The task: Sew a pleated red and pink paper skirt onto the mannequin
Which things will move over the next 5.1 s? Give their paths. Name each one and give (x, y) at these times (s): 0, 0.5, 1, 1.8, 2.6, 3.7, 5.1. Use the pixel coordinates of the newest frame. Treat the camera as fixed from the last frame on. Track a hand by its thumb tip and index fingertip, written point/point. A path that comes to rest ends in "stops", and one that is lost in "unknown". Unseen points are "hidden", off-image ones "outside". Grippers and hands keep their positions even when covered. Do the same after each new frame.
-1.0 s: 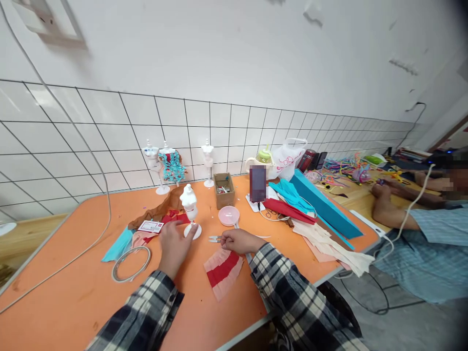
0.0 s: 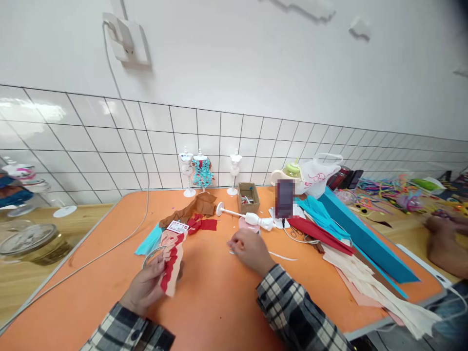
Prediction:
pleated red and pink paper skirt: (171, 261) (190, 247) (199, 248) (201, 248) (204, 250) (224, 249) (197, 248)
small white mannequin on a stand: (252, 219) (249, 221) (238, 198) (234, 195) (240, 192) stops
black thread snips: (243, 253) (243, 255) (243, 255) (243, 255) (242, 257) (240, 242) (225, 272)
left hand: (166, 264)/(171, 259) (185, 253)/(182, 243) (195, 258)/(193, 246) (200, 259)/(199, 241) (204, 276)/(201, 254) (226, 260)/(232, 264) (209, 245)/(206, 243)
right hand: (231, 243)/(232, 245) (261, 230)/(259, 219) (245, 188)/(243, 190) (238, 189)/(232, 195) (245, 255)/(244, 259) (229, 248)/(232, 247) (220, 260)/(219, 269)

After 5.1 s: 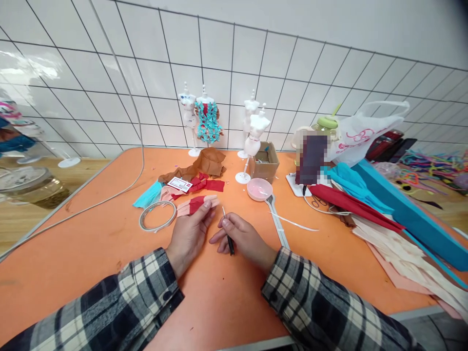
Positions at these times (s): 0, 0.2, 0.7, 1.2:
left hand: (210, 201)/(207, 199) (215, 205)/(210, 205) (219, 207)/(211, 201) (222, 209)/(213, 206)

